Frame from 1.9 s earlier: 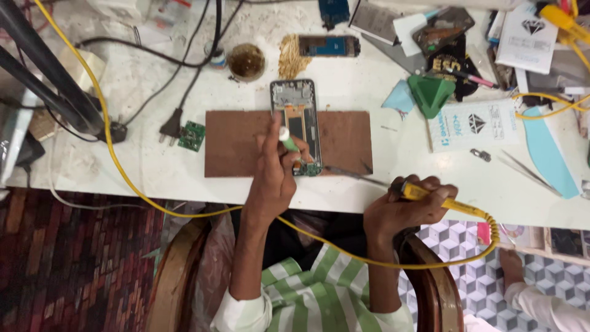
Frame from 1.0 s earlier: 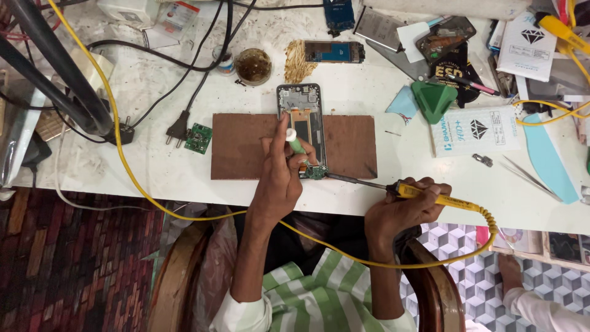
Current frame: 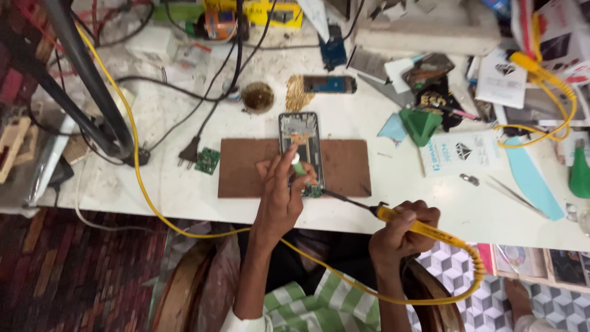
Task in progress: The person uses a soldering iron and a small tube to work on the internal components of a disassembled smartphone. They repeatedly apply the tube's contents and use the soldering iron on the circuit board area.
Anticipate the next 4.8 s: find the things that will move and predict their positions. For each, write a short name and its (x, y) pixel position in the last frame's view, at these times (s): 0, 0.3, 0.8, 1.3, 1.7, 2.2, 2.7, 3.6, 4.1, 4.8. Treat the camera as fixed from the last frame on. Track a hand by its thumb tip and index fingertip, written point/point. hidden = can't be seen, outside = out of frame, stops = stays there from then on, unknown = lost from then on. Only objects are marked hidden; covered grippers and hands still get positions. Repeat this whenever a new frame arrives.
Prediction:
yellow soldering iron: (391, 216) (381, 221) (432, 196) (419, 199) (419, 197) (402, 194) (401, 195) (399, 194) (397, 197) (398, 199)
green screwdriver with white cap: (298, 166) (301, 172) (296, 157) (295, 153) (291, 152) (292, 156) (291, 154) (286, 152) stops
left hand: (306, 175)/(297, 146) (306, 177)/(300, 153) (301, 165)/(294, 138) (298, 160)/(293, 128) (294, 162)/(287, 128) (299, 165)/(292, 133) (299, 162)/(291, 131) (293, 159)/(278, 122) (291, 157)/(276, 121) (293, 156)/(274, 119)
right hand: (411, 209)/(406, 216) (397, 217)/(397, 219) (459, 208)/(435, 196) (448, 205)/(423, 196) (445, 200)/(422, 196) (427, 190)/(412, 191) (424, 189)/(414, 192) (424, 188)/(409, 194) (424, 192)/(406, 198) (426, 193)/(410, 198)

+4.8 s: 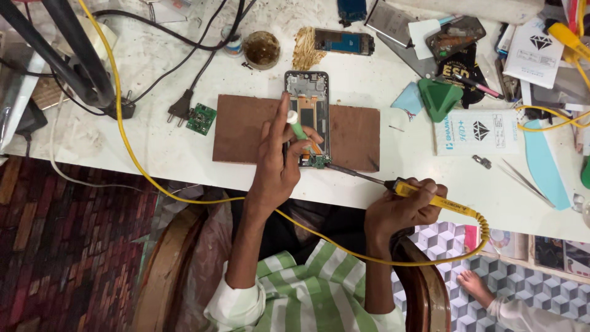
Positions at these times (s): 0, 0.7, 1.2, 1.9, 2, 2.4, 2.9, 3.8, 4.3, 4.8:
yellow soldering iron: (406, 189) (407, 187) (405, 187) (408, 189) (410, 191) (432, 178) (410, 94) (418, 126) (412, 130) (413, 135)
green screwdriver with white cap: (298, 128) (299, 127) (296, 126) (297, 126) (295, 125) (292, 133) (307, 136) (320, 151) (318, 140) (334, 155)
small green phone circuit board: (319, 161) (319, 161) (319, 161) (319, 161) (319, 161) (319, 161) (327, 168) (342, 183) (341, 169) (340, 170)
left hand: (303, 137)/(286, 95) (303, 135)/(289, 93) (304, 135)/(289, 94) (299, 135)/(283, 93) (298, 137)/(281, 94) (299, 145)/(281, 105) (314, 145)/(297, 105) (324, 160)/(319, 122) (324, 148)/(312, 109) (332, 159)/(335, 128)
right hand: (436, 185)/(419, 189) (436, 188)/(417, 191) (432, 187)/(417, 193) (438, 187)/(423, 195) (439, 188)/(424, 193) (462, 182)/(439, 176) (430, 101)/(412, 85) (443, 129)/(421, 120) (435, 132)/(413, 127) (436, 136)/(416, 130)

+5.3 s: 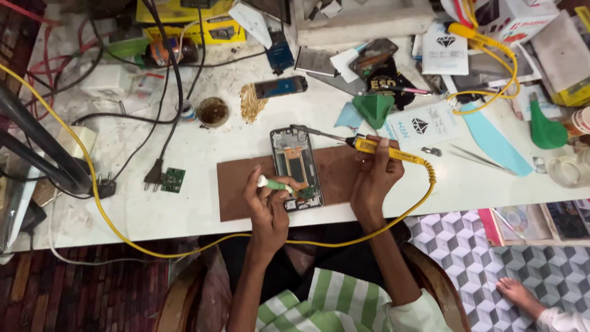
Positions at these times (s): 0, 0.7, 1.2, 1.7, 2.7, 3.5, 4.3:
green screwdriver with white cap: (274, 185) (275, 174) (276, 178) (264, 197) (274, 240) (287, 244) hidden
small green phone circuit board: (307, 193) (304, 195) (302, 197) (304, 201) (288, 223) hidden hidden
left hand: (280, 191)/(261, 168) (282, 179)/(263, 154) (281, 182)/(266, 158) (272, 199)/(264, 182) (284, 233)/(281, 223) (274, 265)/(281, 238) (312, 278)/(313, 268)

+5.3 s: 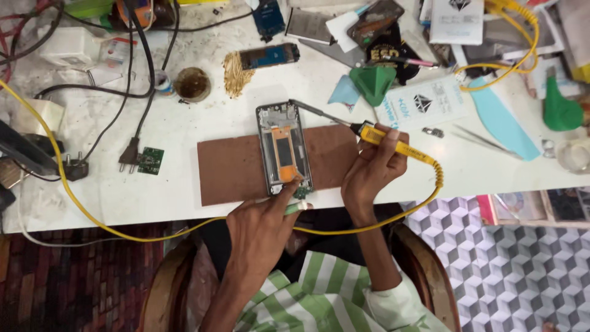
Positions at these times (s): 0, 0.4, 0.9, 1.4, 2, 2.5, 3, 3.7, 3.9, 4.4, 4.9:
green screwdriver with white cap: (294, 208) (300, 197) (299, 196) (298, 193) (299, 188) (302, 182) (290, 183) stops
small green phone circuit board: (301, 193) (308, 181) (306, 180) (305, 179) (302, 173) hidden hidden hidden hidden hidden hidden
left hand: (296, 211)/(293, 182) (300, 199)/(300, 175) (304, 193)/(297, 163) (307, 190)/(302, 167) (304, 184)/(298, 166) (308, 181)/(290, 159) (296, 183)/(285, 171) (303, 186)/(289, 178) (299, 184)/(289, 176) (297, 190)/(286, 173) (296, 185)/(289, 167)

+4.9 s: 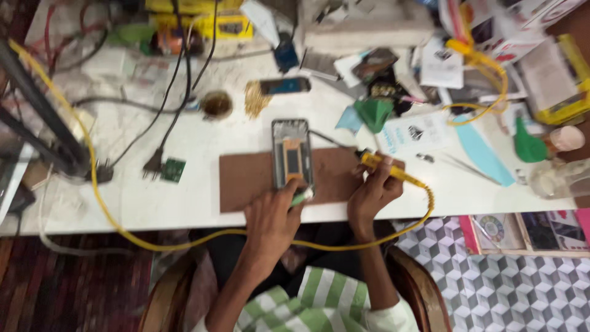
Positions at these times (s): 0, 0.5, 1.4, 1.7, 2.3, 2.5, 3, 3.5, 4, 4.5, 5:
yellow soldering iron: (372, 160) (368, 163) (370, 165) (377, 163) (364, 150) (354, 149) (356, 154) (352, 155) stops
green screwdriver with white cap: (300, 198) (297, 200) (274, 196) (258, 188) (266, 174) (265, 167) (287, 184) (297, 193) (290, 197) (287, 196) (298, 211)
left hand: (307, 199)/(301, 181) (303, 203)/(299, 183) (287, 201)/(285, 191) (260, 187)/(274, 185) (272, 175)/(281, 167) (273, 170)/(280, 158) (290, 185)/(301, 175) (302, 193)/(311, 186) (294, 197)/(296, 198) (291, 198)/(297, 192) (292, 214)/(298, 201)
right hand: (389, 159)/(376, 156) (386, 162)/(373, 160) (388, 167)/(374, 162) (396, 172)/(379, 159) (375, 158)/(367, 144) (367, 155)/(356, 144) (369, 158)/(356, 146) (367, 159)/(355, 148) stops

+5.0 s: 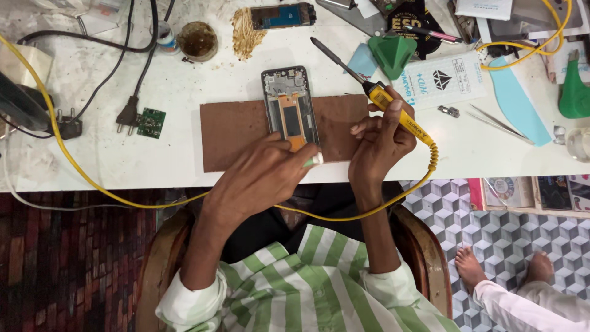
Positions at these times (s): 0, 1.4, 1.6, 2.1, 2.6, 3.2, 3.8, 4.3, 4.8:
green screwdriver with white cap: (311, 161) (271, 159) (295, 145) (328, 151) (315, 184) (294, 204) (293, 179) (291, 166) (303, 165)
small green phone circuit board: hidden (298, 154) (301, 156) hidden hidden (302, 169) (300, 161) (310, 152) hidden
left hand: (304, 166)/(310, 150) (285, 151)/(281, 150) (285, 152)/(291, 129) (301, 154)/(323, 130) (288, 180)/(311, 152) (284, 176)/(302, 167) (295, 174)/(291, 146) (300, 166)/(298, 141) (291, 172)/(297, 146)
right hand: (400, 106)/(386, 89) (401, 106)/(386, 91) (399, 105)/(384, 90) (400, 103)/(385, 90) (411, 102)/(397, 89) (411, 100)/(396, 87) (404, 99)/(390, 87) (404, 99)/(389, 90) (402, 104)/(391, 92)

